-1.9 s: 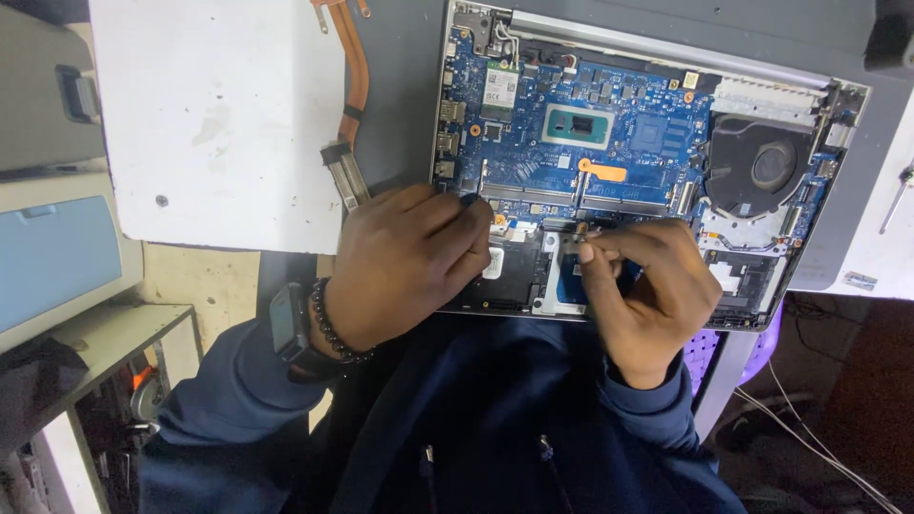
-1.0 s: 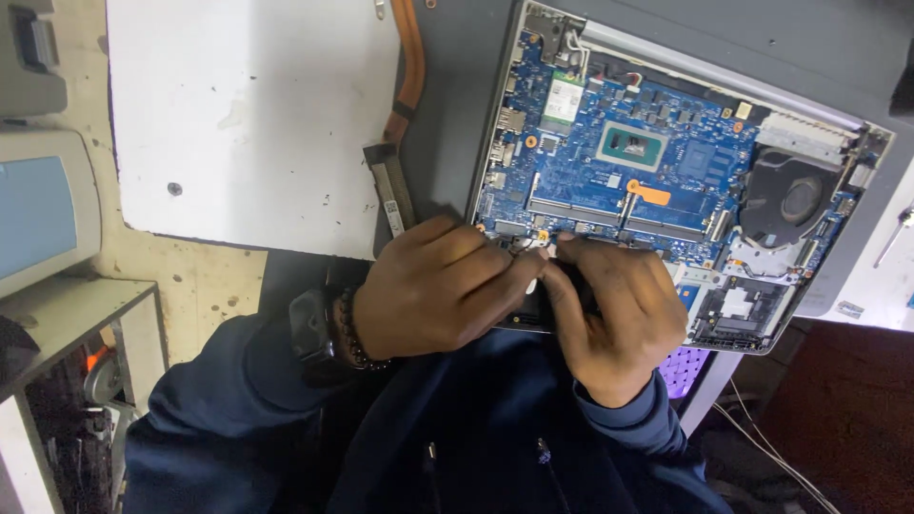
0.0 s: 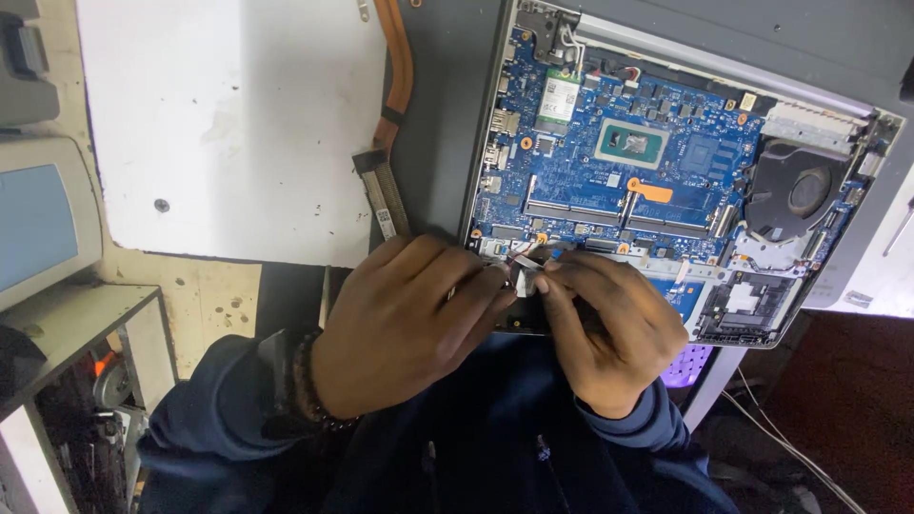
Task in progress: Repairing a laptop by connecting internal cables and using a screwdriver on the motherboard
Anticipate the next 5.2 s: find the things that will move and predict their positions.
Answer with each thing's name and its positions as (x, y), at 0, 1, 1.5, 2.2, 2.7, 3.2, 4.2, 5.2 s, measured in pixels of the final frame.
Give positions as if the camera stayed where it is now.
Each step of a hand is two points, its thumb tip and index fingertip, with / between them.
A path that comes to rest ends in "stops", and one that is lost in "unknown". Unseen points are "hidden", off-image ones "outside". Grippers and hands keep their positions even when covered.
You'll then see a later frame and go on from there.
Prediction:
small white ribbon cable with blue tab: (524, 271) (556, 248) (554, 243) stops
left hand: (514, 297)/(498, 277) (544, 257)/(542, 245) (559, 252)/(547, 234) (546, 248)/(532, 247) (543, 271)/(537, 247) (534, 271)/(532, 243) (539, 265)/(536, 247) (529, 263)/(536, 242)
right hand: (542, 271)/(552, 273) (561, 257)/(580, 246) (589, 242)/(610, 243) (569, 224)/(576, 222) (574, 224)/(570, 222) (554, 224)/(565, 220) (560, 260)/(559, 244) (561, 261)/(560, 251)

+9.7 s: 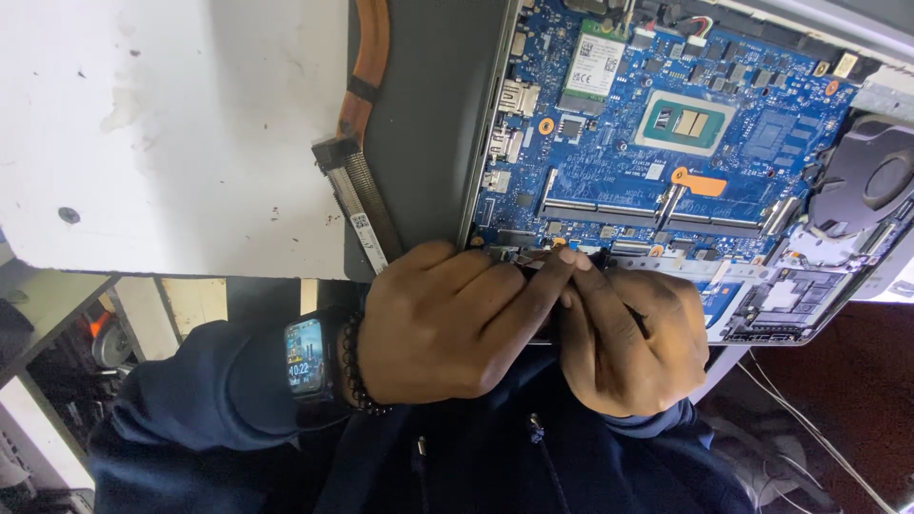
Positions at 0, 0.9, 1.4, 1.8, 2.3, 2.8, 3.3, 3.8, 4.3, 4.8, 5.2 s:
small white ribbon cable with blue tab: (573, 250) (573, 251) (574, 250) (572, 249) (572, 250) (574, 250) (573, 248) (574, 249) (572, 250) (585, 254) (595, 258)
left hand: (553, 287)/(565, 259) (557, 289)/(563, 258) (555, 296)/(561, 263) (553, 290)/(556, 272) (557, 293)/(565, 259) (553, 293)/(562, 265) (553, 286)/(564, 260) (556, 290)/(567, 256) (551, 289)/(566, 255) (572, 281)/(566, 253) (562, 286)/(576, 260)

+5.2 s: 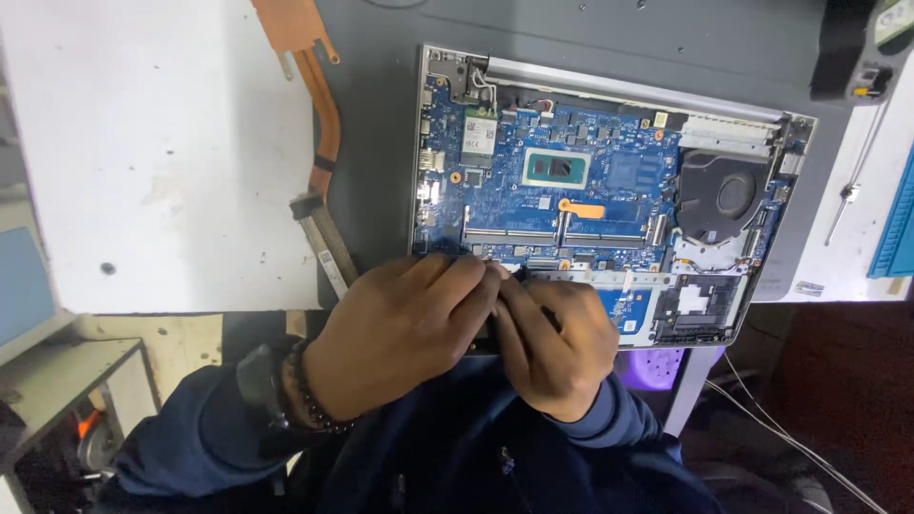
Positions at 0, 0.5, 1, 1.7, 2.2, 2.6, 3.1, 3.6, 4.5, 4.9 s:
left hand: (487, 294)/(494, 271) (495, 287)/(492, 276) (503, 291)/(496, 271) (515, 291)/(500, 265) (517, 292)/(505, 264) (514, 290)/(503, 267) (506, 289)/(499, 275) (508, 277)/(505, 276) (501, 274)/(497, 280) (510, 278)/(509, 270)
right hand: (501, 296)/(503, 274) (500, 300)/(510, 279) (511, 295)/(517, 289) (516, 301)/(519, 297) (519, 309)/(522, 302) (524, 308)/(526, 300) (522, 307)/(525, 299) (519, 304)/(526, 296) (512, 306)/(522, 297) (512, 305)/(520, 297)

